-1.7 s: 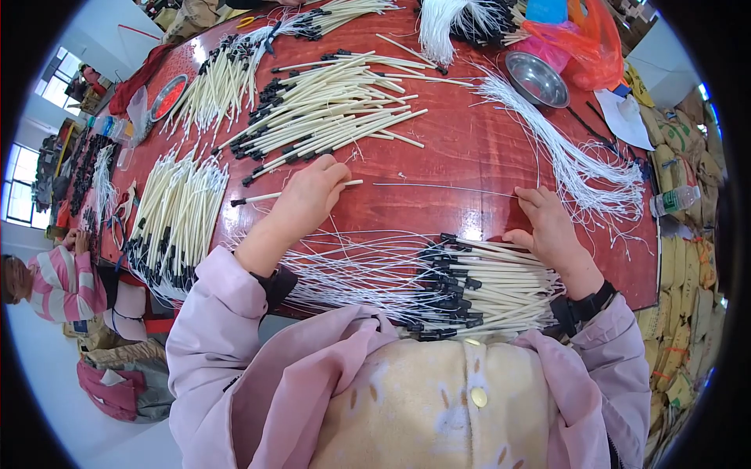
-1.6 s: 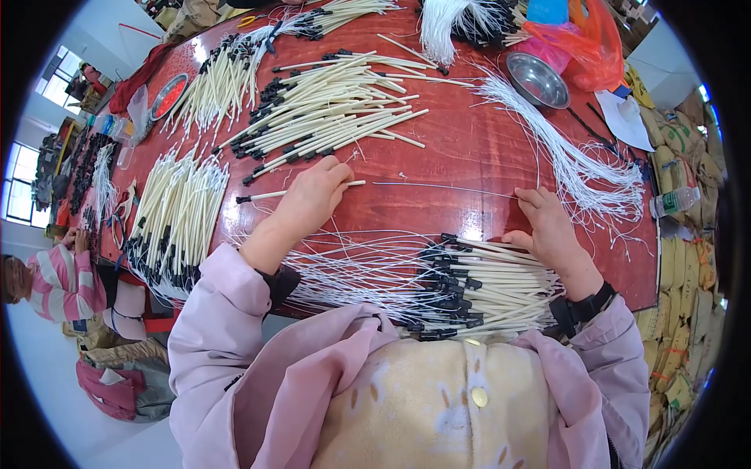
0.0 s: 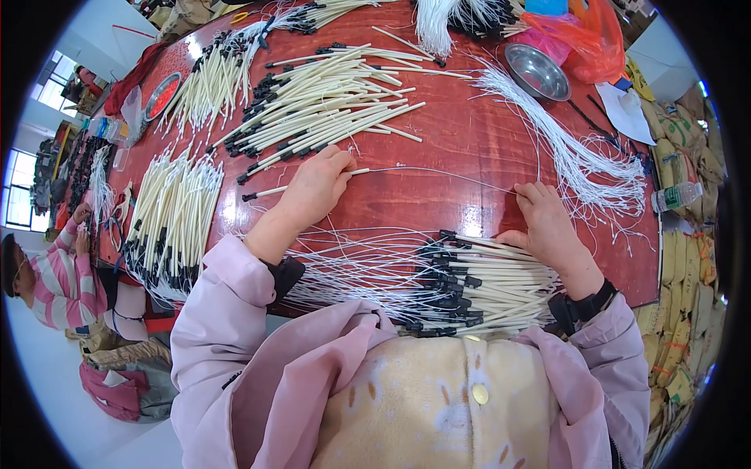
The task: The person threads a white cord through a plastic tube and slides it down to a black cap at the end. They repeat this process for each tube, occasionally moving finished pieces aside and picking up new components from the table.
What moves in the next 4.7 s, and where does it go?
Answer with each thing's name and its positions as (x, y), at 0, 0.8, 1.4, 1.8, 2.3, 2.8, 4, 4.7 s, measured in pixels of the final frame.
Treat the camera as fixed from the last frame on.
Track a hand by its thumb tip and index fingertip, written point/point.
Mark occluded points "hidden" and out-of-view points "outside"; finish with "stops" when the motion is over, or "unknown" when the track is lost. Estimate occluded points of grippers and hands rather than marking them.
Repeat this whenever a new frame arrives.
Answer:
cream plastic tube with black cap: (305, 183) (318, 182) (429, 182) (441, 179) (433, 186) (455, 192) hidden hidden
white cord: (446, 174) (450, 173) (496, 186) (377, 171) (374, 174) (363, 165) hidden hidden
white cord: hidden hidden hidden hidden hidden hidden (531, 201) (485, 199)
left hand: (348, 174)/(350, 168) (356, 170)/(359, 164) (471, 197)/(471, 189) (377, 175)/(371, 170) (386, 189)/(373, 180) (304, 151)/(306, 155) (518, 207)/(520, 197) (406, 188)/(396, 190)
right hand: (503, 242)/(520, 198) (509, 237)/(520, 200) (493, 241)/(499, 195) (503, 210)/(502, 166) (487, 195)/(491, 191) (518, 212)/(522, 210) (540, 245)/(539, 225) (547, 215)/(548, 181)

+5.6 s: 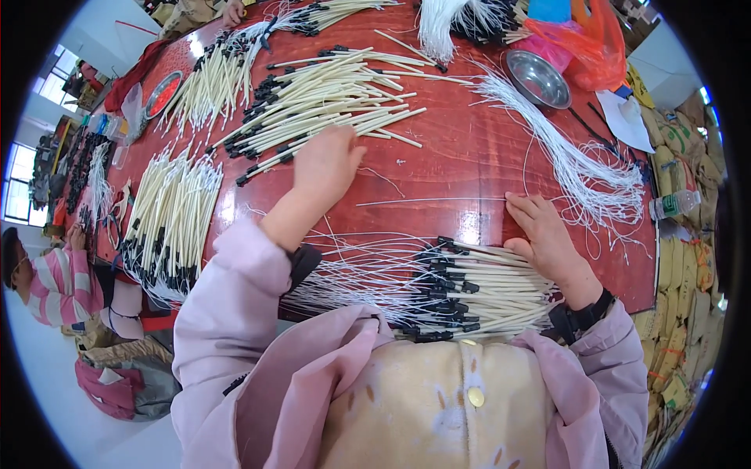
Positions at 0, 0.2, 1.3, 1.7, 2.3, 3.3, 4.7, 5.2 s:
white cord: (440, 199) (435, 200) (431, 195) (430, 195) (435, 189) (436, 186) (498, 194) (500, 201)
cream plastic tube with black cap: hidden hidden (289, 219) (288, 218) hidden (299, 211) (437, 193) (439, 192)
left hand: (358, 155)/(346, 151) (383, 129)/(380, 121) (302, 217)/(304, 210) (300, 214)/(301, 210) unknown
right hand: (506, 248)/(512, 203) (499, 248)/(505, 205) (497, 246)/(507, 203) (496, 248)/(506, 203) (496, 249)/(506, 203) (497, 245)/(505, 203) (509, 225)/(498, 189) (502, 211)/(501, 189)

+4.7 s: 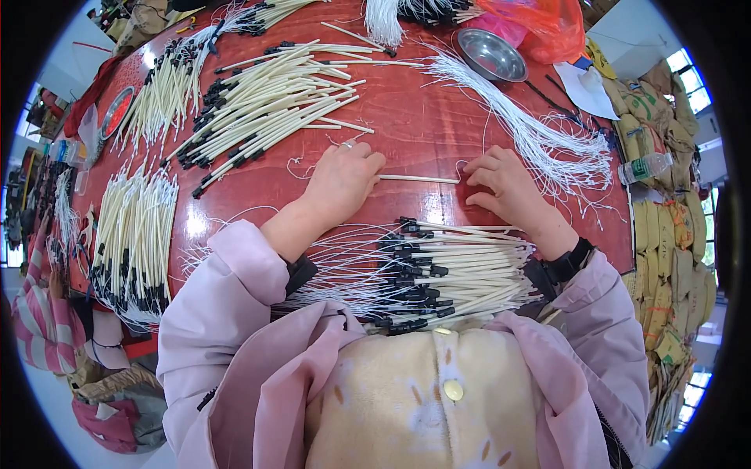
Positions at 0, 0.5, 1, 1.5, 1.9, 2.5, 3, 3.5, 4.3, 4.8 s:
white cord: (462, 174) (465, 180) (467, 181) (464, 191) (463, 190) (339, 209) (362, 256) (308, 310) hidden hidden
cream plastic tube with black cap: (399, 178) (400, 176) (399, 176) (396, 180) (392, 177) (410, 217) (435, 248) (503, 292) hidden hidden
white cord: hidden hidden hidden hidden hidden hidden hidden hidden (489, 171) (484, 186)
left hand: (377, 176)/(375, 169) (376, 176)/(374, 169) (378, 176)/(376, 169) (375, 159)/(376, 150) (333, 173)/(332, 160) (355, 214)/(354, 203) (384, 268)/(384, 253) (170, 272)/(169, 267) (467, 173)/(475, 164) (467, 177)/(463, 173)
right hand: (477, 204)/(462, 168) (468, 190)/(466, 168) (481, 211)/(475, 183) (477, 214)/(472, 181) (465, 195)/(461, 162) (451, 208)/(455, 200) (453, 251)/(449, 236) (504, 295)/(502, 273) (498, 208)/(500, 184) (502, 215)/(505, 193)

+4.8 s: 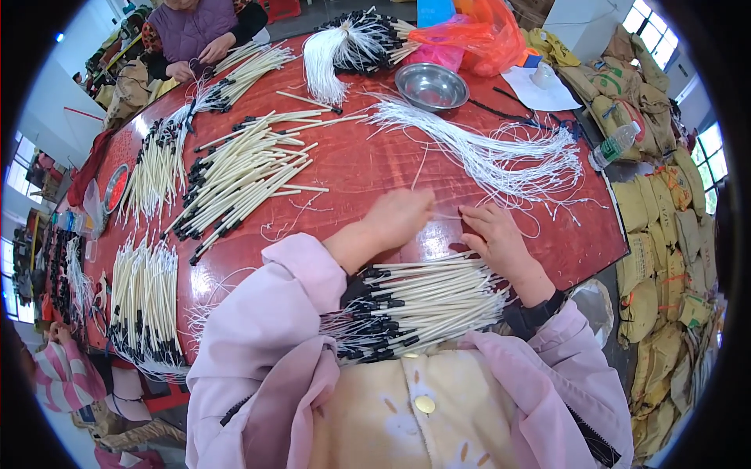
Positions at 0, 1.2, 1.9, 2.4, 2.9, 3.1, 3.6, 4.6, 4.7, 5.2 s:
white cord: (444, 216) (406, 225) (448, 207) (398, 227) (402, 223) (404, 221) (402, 220) (397, 220) (397, 215) (395, 207)
pair of white cords: (422, 158) (404, 175) stops
left hand: (424, 211)/(421, 208) (333, 244)/(327, 247) (408, 241)/(418, 220) outside (277, 201)/(270, 192) (287, 180)/(281, 170) (288, 172)/(289, 164) (312, 263)/(313, 253) (313, 262)/(315, 252) (306, 244)/(307, 236)
right hand: (466, 239)/(466, 217) (475, 236)/(469, 202) (474, 232)/(468, 205) (468, 236)/(465, 210) unknown

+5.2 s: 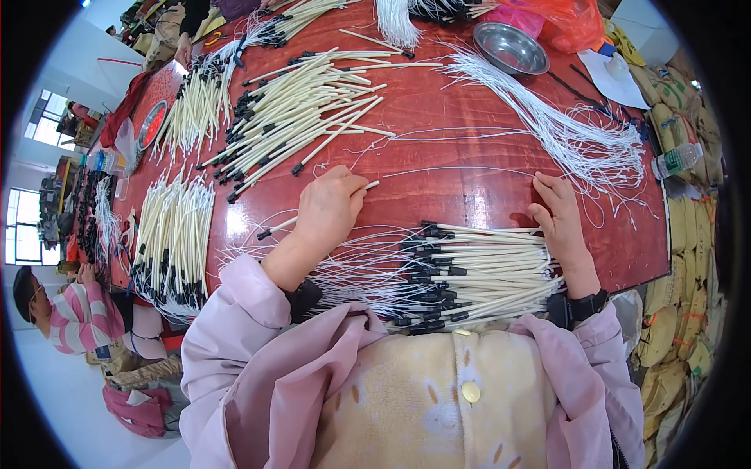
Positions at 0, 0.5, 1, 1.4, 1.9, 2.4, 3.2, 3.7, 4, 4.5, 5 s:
white cord: (460, 166) (461, 165) (460, 162) (461, 156) (462, 154) (463, 152) (466, 143) (469, 142) (469, 144) (468, 147) (466, 138)
cream plastic tube with black cap: (319, 211) (322, 200) (321, 196) (323, 189) (323, 184) (323, 182) (328, 168) stops
left hand: (362, 192)/(363, 183) (367, 183)/(368, 177) (365, 178)/(366, 171) (366, 171)/(368, 163) (369, 167)/(370, 163) (368, 166)/(369, 162) (372, 155)/(373, 149) (376, 157)/(392, 144) (375, 158)/(393, 147) (375, 159)/(394, 148) (379, 155)/(394, 143)
right hand: (531, 207)/(536, 180) (532, 207)/(536, 180) (532, 208)/(536, 179) (533, 207)/(537, 179) (533, 204)/(537, 180) (535, 203)/(537, 180) (541, 200)/(537, 179) (542, 198)/(537, 180) (541, 197)/(536, 180) (542, 196)/(537, 180) (532, 196)/(525, 180)

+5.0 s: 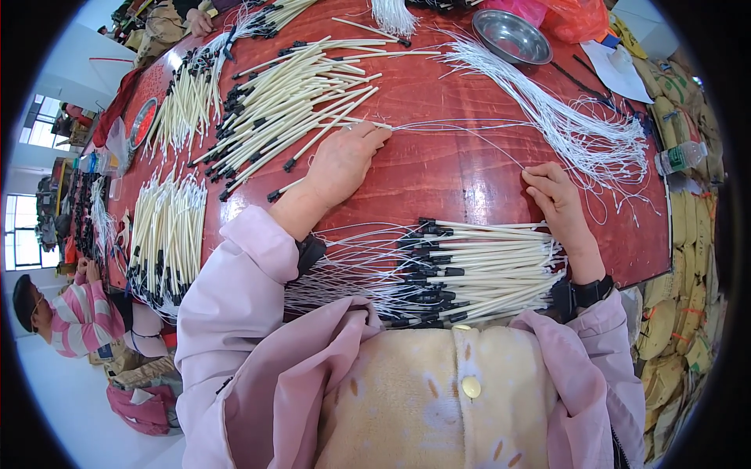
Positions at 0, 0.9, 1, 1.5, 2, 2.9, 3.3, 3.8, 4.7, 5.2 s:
white cord: (465, 130) (474, 138) (471, 118) (443, 165) (432, 205) (455, 193) (447, 198) (445, 208) (440, 214) (439, 226)
cream plastic tube with black cap: (326, 166) (329, 173) (329, 173) (329, 173) (329, 173) (327, 167) (291, 200) (307, 222) stops
left hand: (375, 148)/(389, 135) (388, 118)/(383, 110) (384, 106)/(380, 98) (411, 168)/(417, 135) (379, 195)/(374, 167) (366, 153)/(365, 145) (340, 185)/(360, 172) (359, 216)/(382, 196) stops
right hand: (533, 190)/(526, 174) (537, 213)/(536, 184) (532, 213)/(530, 181) (477, 187)/(469, 149) (479, 221)/(474, 208) (505, 206)/(503, 209) (503, 212)/(497, 213) (503, 221)/(496, 222) (496, 224)/(491, 227) (489, 236)/(488, 236)

